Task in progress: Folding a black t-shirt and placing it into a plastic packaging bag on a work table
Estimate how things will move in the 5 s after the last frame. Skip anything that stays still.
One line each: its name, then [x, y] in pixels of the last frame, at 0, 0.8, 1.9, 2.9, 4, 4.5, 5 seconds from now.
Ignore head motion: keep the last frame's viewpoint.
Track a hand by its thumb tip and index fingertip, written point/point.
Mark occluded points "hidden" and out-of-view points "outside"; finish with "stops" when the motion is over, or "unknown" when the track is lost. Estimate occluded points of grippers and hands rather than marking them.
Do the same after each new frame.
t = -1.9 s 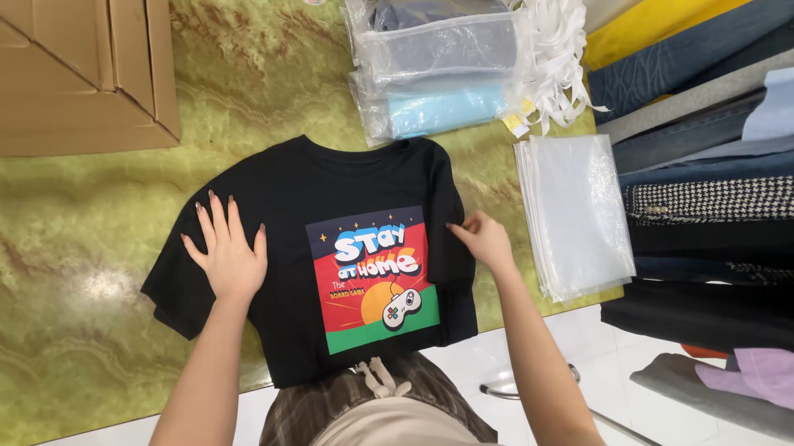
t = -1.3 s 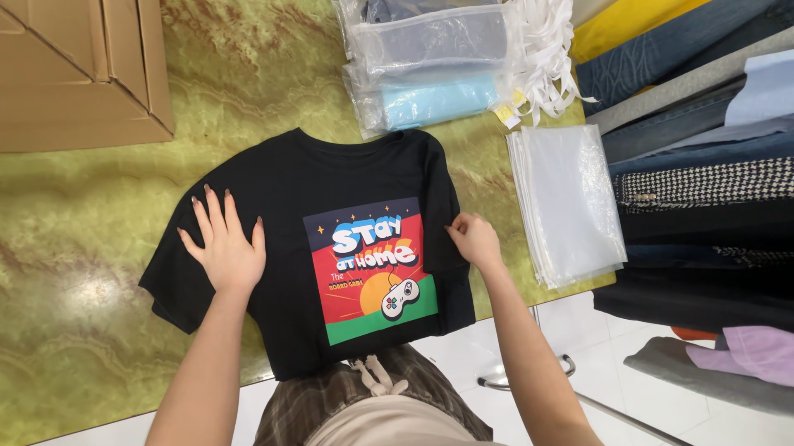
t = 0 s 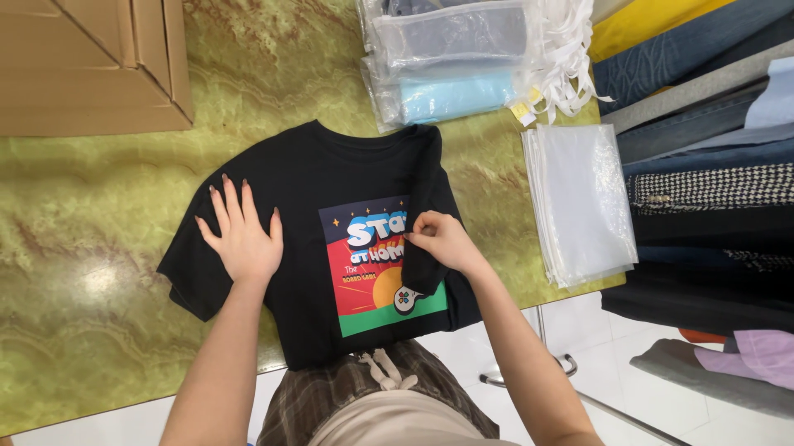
black t-shirt: [333, 239] [277, 263] [295, 242] [306, 161] [312, 204] [314, 223] [319, 222]
left hand: [274, 210]/[246, 184] [187, 219]/[176, 208] [197, 229]/[182, 225] [273, 246]/[250, 255] [334, 324]/[333, 331] [320, 288]/[308, 300] [313, 256]/[306, 260]
right hand: [412, 242]/[417, 241] [194, 218]/[193, 213] [340, 149]/[343, 144] [392, 210]/[405, 185] [344, 311]/[365, 304] [348, 341]/[372, 340] [332, 356]/[355, 352]

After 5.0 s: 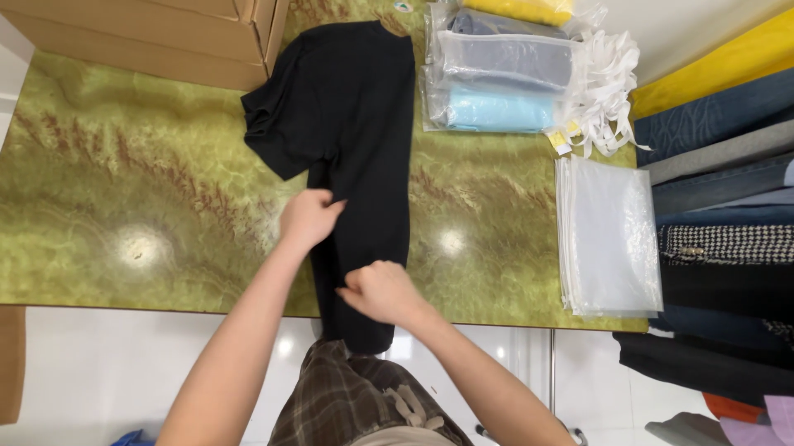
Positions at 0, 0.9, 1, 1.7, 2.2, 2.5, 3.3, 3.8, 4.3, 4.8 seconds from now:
black t-shirt: [357, 173] [355, 183] [363, 184] [393, 171] [377, 200] [375, 198] [366, 193] [372, 201] [371, 198] [395, 178]
left hand: [344, 204]/[337, 209] [333, 207]/[319, 212] [330, 200]/[315, 209] [283, 165]/[273, 164] [264, 255]/[255, 279] [263, 234]/[249, 250] [240, 227]/[234, 238] [261, 243]/[244, 250] [265, 249]/[260, 261] [334, 165]/[338, 180]
right hand: [340, 295]/[361, 298] [392, 267]/[400, 266] [410, 259]/[415, 257] [468, 230]/[476, 229] [500, 179]/[511, 172] [413, 203]/[430, 180] [395, 208]/[415, 183] [461, 211]/[487, 194] [419, 207]/[442, 181] [327, 211]/[350, 172]

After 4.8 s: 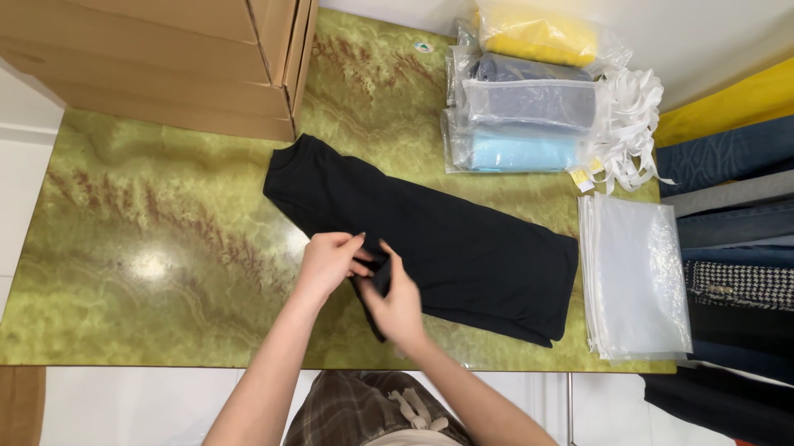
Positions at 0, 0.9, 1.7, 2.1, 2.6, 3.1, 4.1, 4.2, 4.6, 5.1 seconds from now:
black t-shirt: [428, 248] [439, 240] [429, 248] [405, 252] [435, 251] [448, 247] [437, 242] [433, 251] [430, 263] [439, 264]
left hand: [366, 238]/[370, 251] [335, 214]/[332, 187] [300, 193]/[280, 186] [259, 284]/[243, 287] [336, 280]/[331, 263] [336, 279]/[344, 266] [325, 261]/[334, 255] [323, 284]/[329, 275] [345, 290]/[358, 275] [331, 304]/[374, 289]
right hand: [359, 282]/[381, 240] [386, 245]/[402, 208] [396, 267]/[406, 231] [388, 286]/[387, 244] [399, 280]/[408, 246] [394, 302]/[402, 265] [326, 306]/[348, 273] [338, 328]/[353, 300] [380, 330]/[385, 317] [378, 329]/[404, 309]

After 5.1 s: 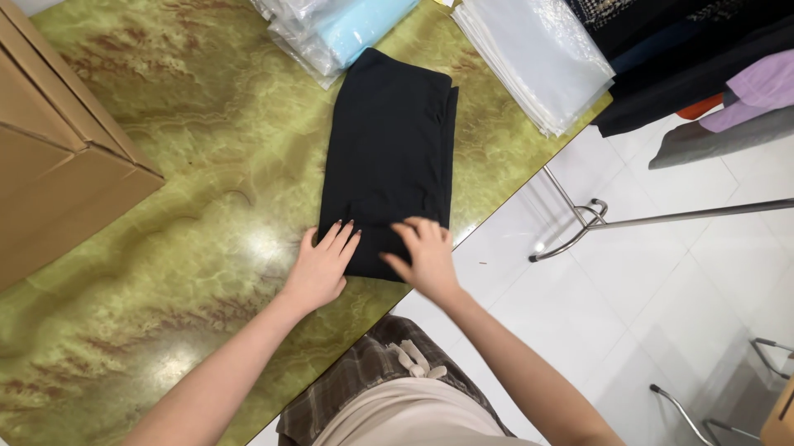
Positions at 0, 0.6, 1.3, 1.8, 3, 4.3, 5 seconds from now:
black t-shirt: [390, 170] [393, 163] [393, 155] [386, 158] [394, 161] [397, 151] [403, 160]
left hand: [337, 275]/[358, 234] [367, 245]/[372, 210] [367, 228]/[383, 195] [373, 229]/[382, 177] [381, 188]/[385, 149] [393, 188]/[394, 127] [397, 194]/[384, 135]
right hand: [388, 260]/[394, 228] [396, 253]/[398, 226] [403, 241]/[397, 195] [392, 221]/[392, 192] [391, 196]/[398, 169] [395, 158]/[406, 123] [412, 202]/[415, 137]

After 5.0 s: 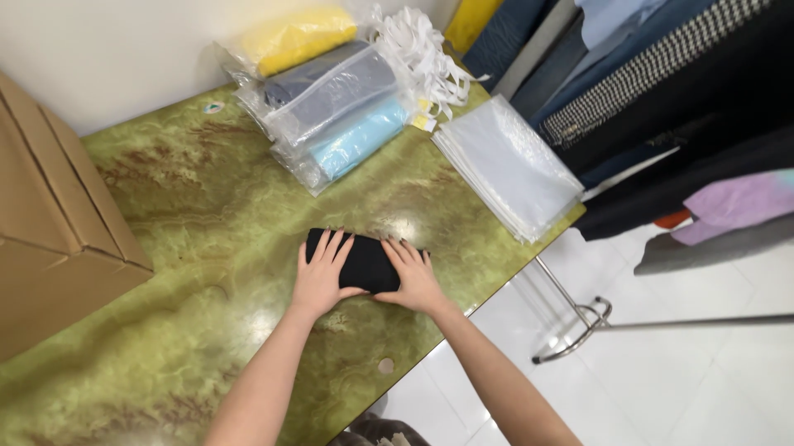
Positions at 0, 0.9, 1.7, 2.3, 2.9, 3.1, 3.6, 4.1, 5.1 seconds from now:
black t-shirt: [367, 261] [319, 278] [334, 215] [326, 214] [317, 227] stops
clear plastic zip bag: [509, 166] [509, 166] [509, 166] [509, 166] [509, 166] [509, 166] [510, 167] [532, 161] [487, 196]
left hand: [363, 292]/[353, 238] [337, 306]/[296, 263] [355, 233]/[324, 195] [348, 230]/[313, 196] [413, 232]/[385, 216] [417, 234]/[392, 218] [418, 232]/[393, 217] [457, 182]/[454, 184] [465, 197]/[463, 193]
right hand: [375, 301]/[381, 241] [342, 305]/[329, 248] [478, 176]/[487, 163] [494, 172]/[492, 162] [492, 173]/[492, 163] [493, 171]/[494, 163] [503, 155]/[506, 159] [530, 130]/[531, 135] [462, 194]/[465, 202]

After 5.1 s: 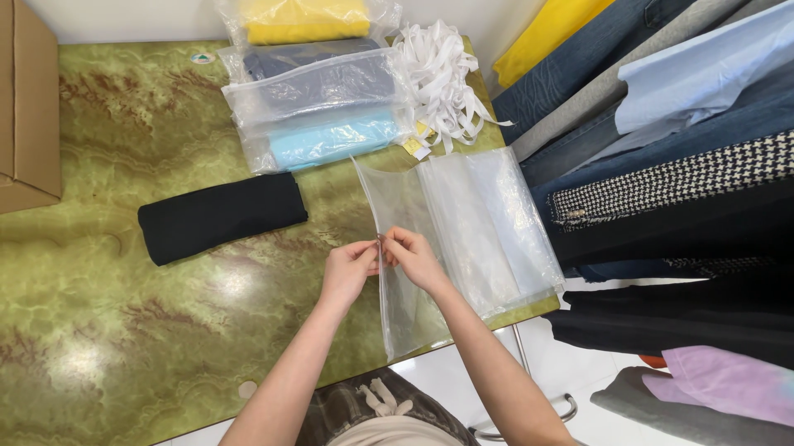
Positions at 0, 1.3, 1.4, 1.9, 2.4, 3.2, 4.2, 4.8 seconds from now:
black t-shirt: [223, 217] [223, 217] [223, 217] [223, 217] [223, 217] [228, 209] [235, 272] [255, 278]
clear plastic zip bag: [434, 251] [437, 251] [436, 250] [516, 195] [388, 235] [388, 229] [377, 230] [376, 232]
left hand: [380, 246]/[384, 241] [370, 262]/[367, 241] [369, 259]/[366, 240] [426, 236]/[428, 221] [319, 272]/[320, 258] [240, 227]/[214, 187] [259, 282]/[231, 256] [276, 281]/[269, 220]
right hand: [383, 241]/[382, 251] [399, 245]/[399, 251] [421, 234]/[415, 240] [531, 169]/[529, 207] [355, 263]/[362, 274] [349, 240]/[352, 258] [327, 247]/[333, 262] [334, 245]/[334, 258]

